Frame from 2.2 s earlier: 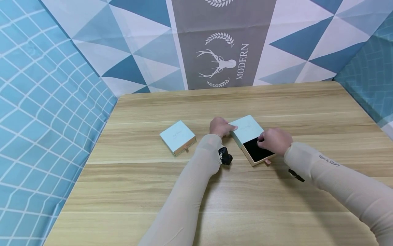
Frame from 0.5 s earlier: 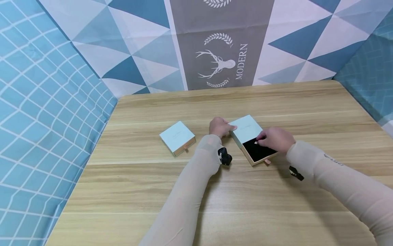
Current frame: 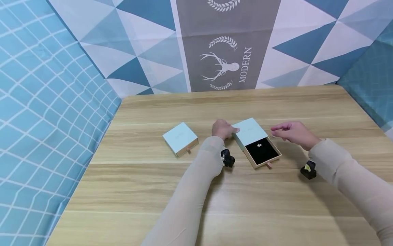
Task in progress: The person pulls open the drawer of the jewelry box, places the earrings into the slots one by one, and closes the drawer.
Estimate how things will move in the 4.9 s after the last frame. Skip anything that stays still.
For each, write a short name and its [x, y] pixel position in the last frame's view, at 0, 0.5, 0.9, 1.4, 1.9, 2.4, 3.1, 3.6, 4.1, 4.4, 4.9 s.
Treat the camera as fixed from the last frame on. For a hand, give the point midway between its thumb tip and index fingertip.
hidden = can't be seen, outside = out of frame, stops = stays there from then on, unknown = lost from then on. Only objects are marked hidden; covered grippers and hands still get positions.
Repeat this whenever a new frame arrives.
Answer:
small pearl earring: [271, 136] [271, 136] [271, 136] [272, 136] [272, 136] [273, 137] [280, 136] [282, 138] [274, 144] hidden hidden
right hand: [270, 132] [274, 138] [275, 138] [276, 137] [276, 137] [277, 136] [285, 135] [288, 137] [280, 144] [275, 146] [271, 149]

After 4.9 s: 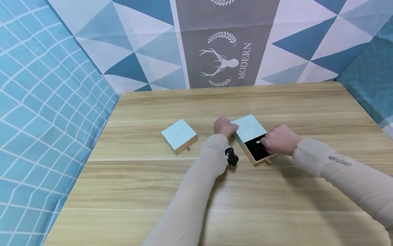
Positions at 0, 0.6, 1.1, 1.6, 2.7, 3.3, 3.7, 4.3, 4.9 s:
right hand: [270, 146] [267, 146] [265, 147] [265, 147] [264, 151] [262, 150] [269, 155] [266, 166] [265, 165]

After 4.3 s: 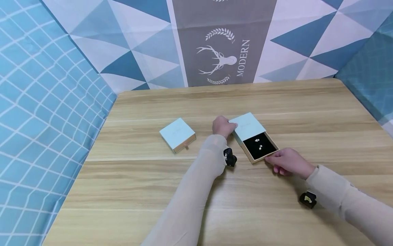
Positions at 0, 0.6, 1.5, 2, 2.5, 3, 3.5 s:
black-lined jewelry box drawer: [260, 148] [260, 147] [258, 145] [257, 143] [255, 142] [253, 140] [250, 141]
right hand: [264, 165] [264, 164] [259, 159] [257, 154] [255, 152] [252, 146] [250, 143]

